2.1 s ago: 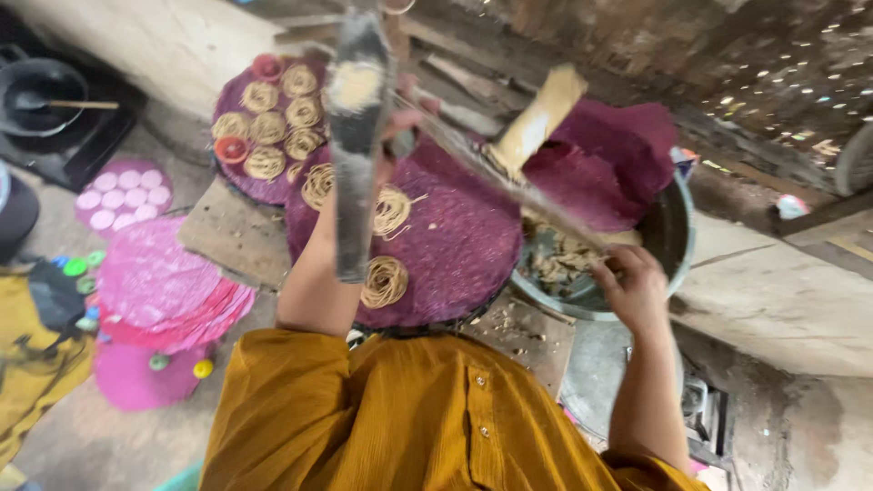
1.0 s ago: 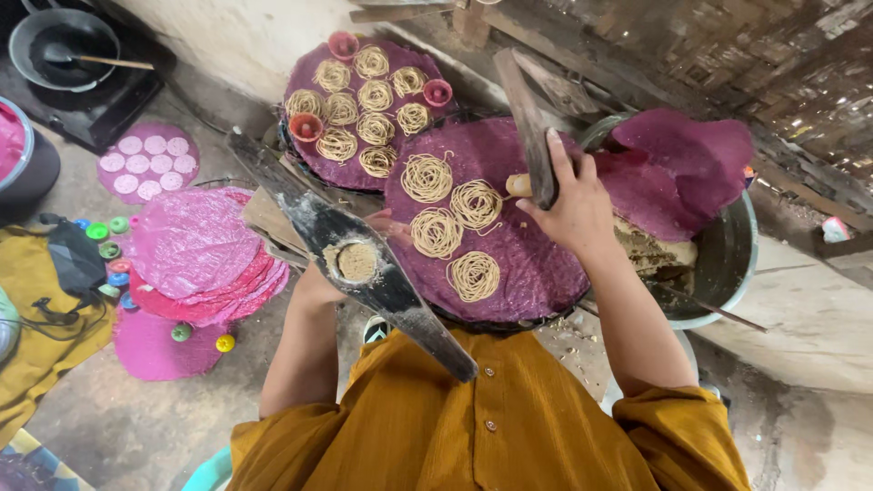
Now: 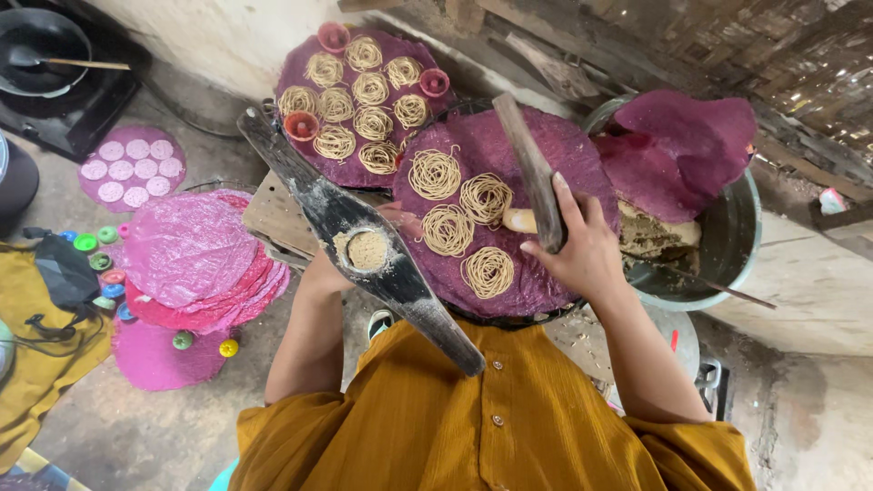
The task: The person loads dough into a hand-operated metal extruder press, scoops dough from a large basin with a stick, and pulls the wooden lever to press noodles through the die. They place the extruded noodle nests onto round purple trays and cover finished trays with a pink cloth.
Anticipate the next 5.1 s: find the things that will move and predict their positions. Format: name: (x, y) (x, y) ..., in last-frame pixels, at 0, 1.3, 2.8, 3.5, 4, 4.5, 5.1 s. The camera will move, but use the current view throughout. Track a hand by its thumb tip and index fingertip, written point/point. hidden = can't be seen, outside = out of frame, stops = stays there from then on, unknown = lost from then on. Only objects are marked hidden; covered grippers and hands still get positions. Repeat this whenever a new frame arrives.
metal extruder barrel with dark wooden handles: (366, 251) (507, 216) (555, 228) (562, 217) (556, 242) (562, 222) (608, 245)
white plunger with wooden handles: (540, 198) (612, 236) (594, 218) (615, 222) (595, 241) (600, 224) (650, 249)
left hand: (390, 265)/(405, 226) (495, 241)/(492, 221) (486, 68)/(517, 93) (482, 50)/(510, 77) (492, 84)/(517, 114) (501, 45)/(561, 62) (540, 78)/(587, 89)
right hand: (524, 248)/(561, 173) (571, 300)/(652, 217) (636, 278)/(588, 273) (646, 299)/(628, 273) (619, 316)/(606, 287) (628, 294)/(602, 272) (678, 306)/(655, 306)

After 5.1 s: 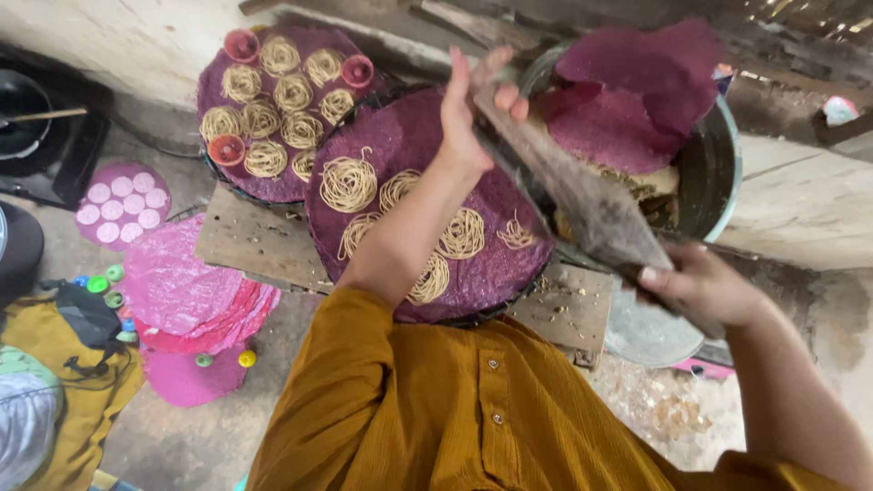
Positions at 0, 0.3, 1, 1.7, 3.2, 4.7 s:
metal extruder barrel with dark wooden handles: (555, 218) (544, 222) (552, 236) (547, 248) (493, 158) (479, 148)
white plunger with wooden handles: (600, 215) (589, 224) (587, 233) (575, 235) (519, 139) (499, 135)
left hand: (443, 47)/(501, 48) (429, 48)/(492, 48) (442, 69)/(500, 75) (558, 183)/(559, 205) outside outside
right hand: (638, 273)/(627, 269) (629, 292)/(626, 280) (620, 300)/(625, 268) (612, 306)/(616, 256) (567, 176)/(564, 195) (539, 180)/(547, 157)

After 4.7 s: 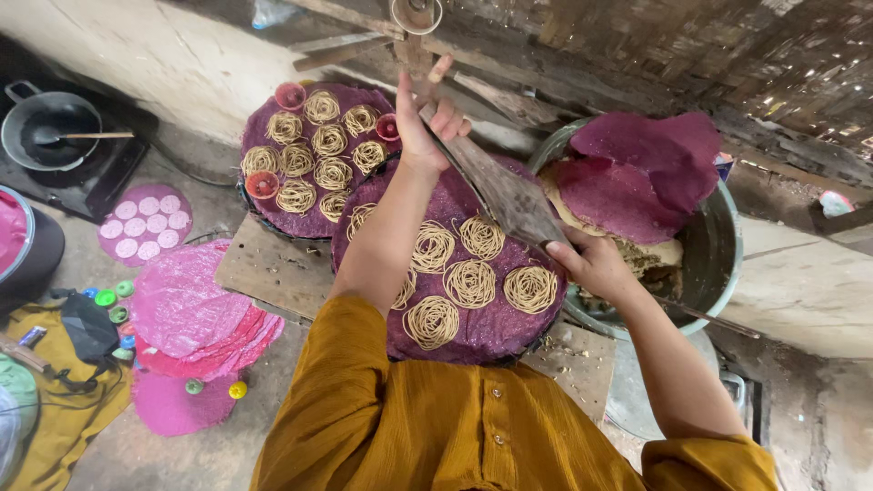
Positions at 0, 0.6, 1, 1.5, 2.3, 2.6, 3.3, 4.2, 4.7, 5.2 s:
metal extruder barrel with dark wooden handles: (496, 211) (515, 171) (525, 213) (574, 267) (460, 232) (414, 250) (425, 253) (420, 262) (435, 255) (443, 254)
white plunger with wooden handles: (516, 202) (545, 167) (544, 176) (661, 288) (622, 246) (561, 249) (558, 253) (556, 260) (568, 259) (575, 262)
wooden dough scooping stick: (703, 316) (703, 316) hidden hidden hidden (714, 331) (650, 332) (652, 312) (665, 323) (661, 330)
left hand: (400, 68)/(451, 52) (531, 192)/(515, 153) (515, 212)/(507, 184) (529, 278)/(531, 263) (514, 255)/(514, 213) (459, 266)/(457, 227) (468, 271)/(461, 232) (469, 281)/(454, 246) (488, 280)/(475, 243) (499, 281)/(487, 243)
right hand: (550, 246)/(558, 225) (573, 234)/(549, 228) (551, 197)/(571, 130) (641, 285)/(669, 261) (648, 278)/(662, 246) (645, 300)/(645, 295) (592, 314)/(587, 307) (582, 298)/(580, 295) (603, 309)/(599, 305) (593, 316)/(596, 314)

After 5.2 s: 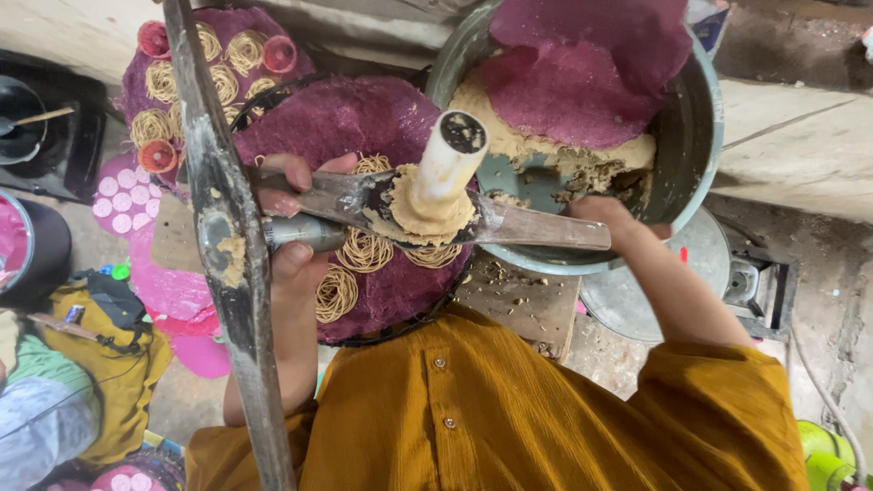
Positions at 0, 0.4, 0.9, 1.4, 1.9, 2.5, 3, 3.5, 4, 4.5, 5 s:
metal extruder barrel with dark wooden handles: (225, 239) (233, 245) (237, 245) (242, 246) (240, 257) (247, 248) (292, 231) (399, 211) (526, 182) (525, 145) (545, 143)
white plunger with wooden handles: (426, 207) (429, 209) (434, 211) (434, 215) (431, 218) (436, 211) (470, 204) (472, 255) (548, 222) (557, 205) (560, 204)
wooden dough scooping stick: (644, 229) (634, 205) (629, 227) (610, 213) (633, 194) (653, 206) (605, 211) (641, 173) (692, 148) (701, 165) (737, 144)
left hand: (318, 252)/(300, 207) (320, 254)/(301, 212) (328, 252)/(307, 210) (327, 258)/(304, 215) (330, 258)/(306, 218) (349, 251)/(325, 212) (385, 239)/(368, 205) (425, 245)/(442, 200) (518, 200)/(514, 172) (525, 159)/(519, 140) (546, 168)/(543, 138)
right hand: (561, 226)/(568, 222) (596, 210)/(603, 206) (555, 223)/(552, 221) (558, 219)/(562, 211) (597, 208)/(611, 204) (572, 216)/(578, 213) (529, 212)/(530, 205) (658, 195)/(642, 176) (712, 176)/(697, 150) (636, 183)/(639, 165) (677, 162)/(670, 153)

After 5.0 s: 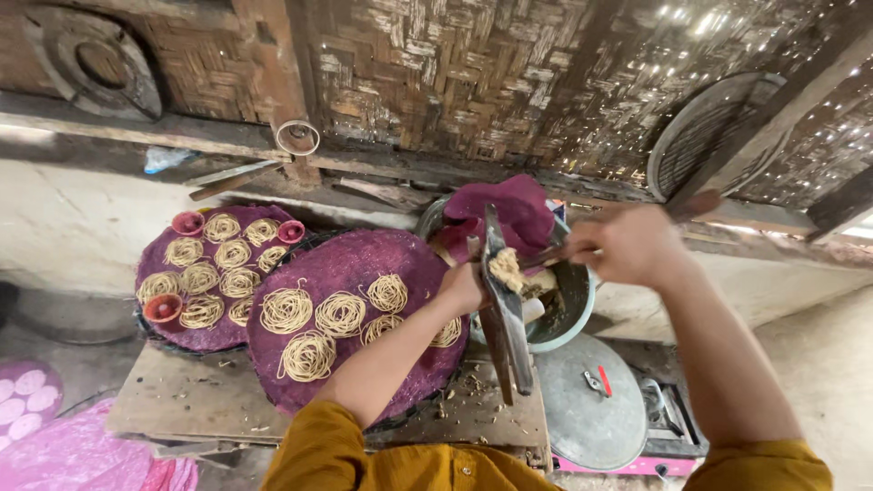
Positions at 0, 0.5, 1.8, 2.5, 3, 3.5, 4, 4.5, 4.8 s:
metal extruder barrel with dark wooden handles: (496, 276) (487, 263) (478, 257) (477, 261) (425, 225) (406, 215) (478, 257) (456, 266) (268, 342)
white plunger with wooden handles: (516, 314) (516, 306) (509, 314) (509, 332) (498, 277) (489, 275) (515, 225) (463, 206) (378, 244)
wooden dough scooping stick: (600, 241) (638, 246) (666, 299) (642, 303) (631, 276) (617, 296) (635, 283) (598, 302) (584, 318)
left hand: (502, 288)/(493, 275) (498, 276)/(482, 257) (483, 271)/(471, 263) (486, 270)/(474, 260) (456, 247)/(456, 220) (437, 233)/(447, 213) (444, 217)/(482, 208) (416, 236)/(436, 201) (309, 318)/(288, 282)
right hand: (579, 255)/(574, 252) (615, 240)/(613, 231) (553, 283)/(564, 275) (562, 295)/(567, 288) (605, 283)/(607, 276) (558, 302)/(564, 295) (556, 292)/(561, 292) (549, 305)/(560, 302) (512, 305)/(508, 298)

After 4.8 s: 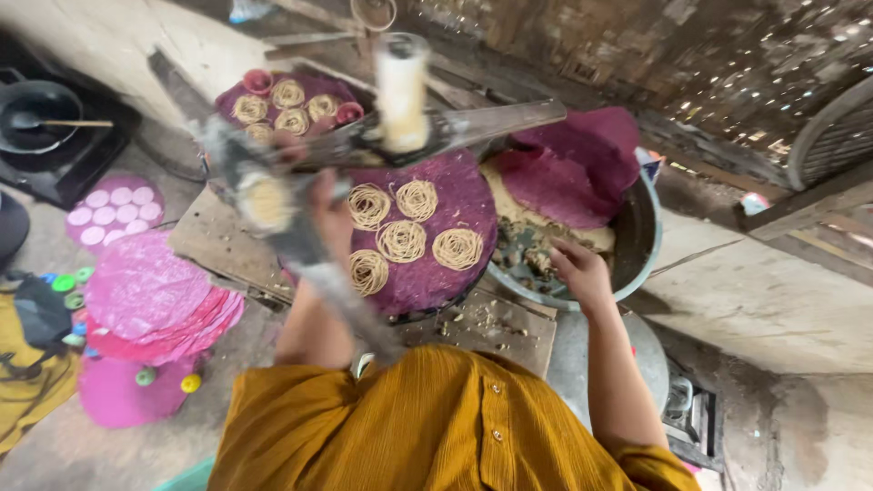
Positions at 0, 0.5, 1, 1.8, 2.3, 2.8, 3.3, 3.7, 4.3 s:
metal extruder barrel with dark wooden handles: (267, 203) (86, 319) (149, 287) (169, 257) (393, 214) (428, 241) (452, 232) (470, 289) (467, 271)
white plunger with wooden handles: (404, 134) (229, 215) (295, 201) (335, 199) (501, 267) (519, 240) (505, 231) (535, 256) (507, 263)
wooden dough scooping stick: (594, 276) (550, 295) stops
left hand: (313, 192)/(301, 150) (139, 287)/(97, 267) (198, 254)/(164, 232) (237, 238)/(204, 210) (442, 242)/(443, 156) (438, 254)/(443, 209) (460, 258)/(456, 216) (422, 184)/(460, 100) (366, 139)/(401, 159)
right hand: (553, 251)/(553, 243) (497, 223)/(490, 227) (475, 318)/(466, 311) (458, 344)/(452, 344) (574, 296)/(480, 291) (495, 292)/(542, 211) (517, 323)/(489, 262) (589, 330)/(511, 320) (559, 325)/(531, 310)

